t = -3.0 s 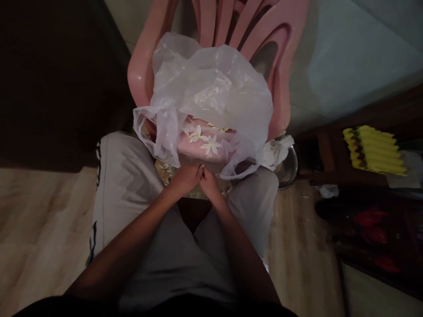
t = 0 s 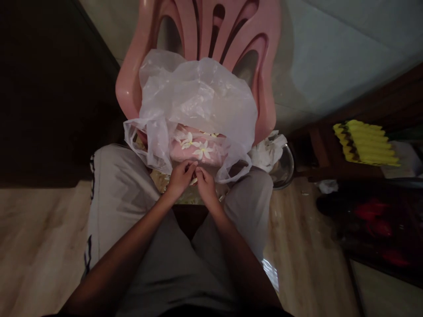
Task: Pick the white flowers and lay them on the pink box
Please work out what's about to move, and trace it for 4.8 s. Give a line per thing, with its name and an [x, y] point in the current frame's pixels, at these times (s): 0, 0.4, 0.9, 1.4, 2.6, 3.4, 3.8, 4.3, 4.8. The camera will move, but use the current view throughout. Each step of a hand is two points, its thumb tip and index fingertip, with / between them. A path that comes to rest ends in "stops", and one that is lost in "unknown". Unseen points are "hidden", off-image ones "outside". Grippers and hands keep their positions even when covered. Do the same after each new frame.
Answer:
small white flower: [194, 179] [195, 178] [197, 178] [197, 180] [204, 174] [200, 176] [200, 176] stops
left hand: [198, 163]/[197, 170] [198, 163]/[198, 170] [198, 164]/[199, 171] [199, 165]/[201, 170] [208, 161]/[207, 167] [203, 162]/[200, 171] stops
right hand: [197, 168]/[192, 175] [199, 167]/[194, 175] [200, 167]/[194, 171] [200, 167]/[194, 169] [207, 165]/[202, 169] [203, 163]/[200, 170] [203, 164]/[200, 170] unknown

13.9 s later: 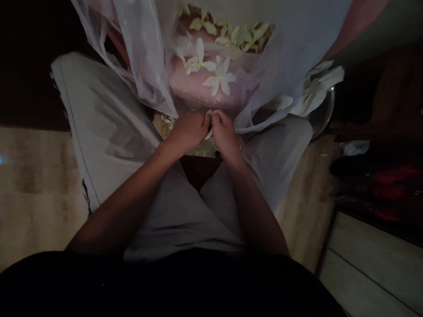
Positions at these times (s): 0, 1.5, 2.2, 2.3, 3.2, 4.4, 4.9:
small white flower: [209, 132] [216, 120] [212, 126] [211, 128] [209, 132] [208, 135] [209, 136]
left hand: [212, 112]/[210, 123] [217, 102]/[219, 114] [214, 104]/[215, 115] [213, 105]/[215, 114] [213, 110]/[214, 120] [211, 114]/[210, 121] [212, 115]/[212, 123]
right hand: [213, 111]/[209, 122] [219, 100]/[215, 108] [218, 102]/[212, 110] [217, 102]/[212, 111] [214, 107]/[209, 116] [211, 110]/[207, 119] [211, 110]/[206, 120]

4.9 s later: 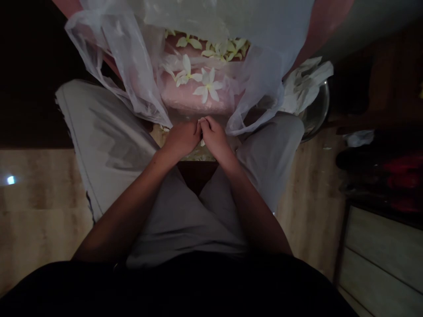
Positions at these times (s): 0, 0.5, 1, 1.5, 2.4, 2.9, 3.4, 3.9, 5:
left hand: [203, 123]/[204, 129] [200, 130]/[201, 133] [197, 138]/[199, 138] [199, 139]/[199, 139] [198, 143]/[197, 141] [201, 143]/[198, 143] [198, 144]/[198, 144] [198, 145]/[196, 145] unknown
right hand: [201, 118]/[198, 128] [199, 122]/[198, 132] [194, 127]/[195, 135] [196, 128]/[196, 137] stops

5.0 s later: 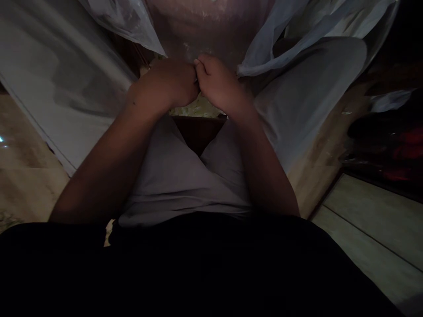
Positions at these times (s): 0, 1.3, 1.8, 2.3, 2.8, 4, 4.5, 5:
small white flower: hidden [215, 34] [212, 44] [210, 48] [203, 48] [195, 49] [198, 34] [202, 13]
right hand: [196, 59]/[196, 76] [218, 16]/[217, 35] outside/[209, 27] outside/[210, 19] outside/[203, 20] [200, 30]/[190, 37] [212, 9]/[197, 18] [216, 5]/[206, 26]

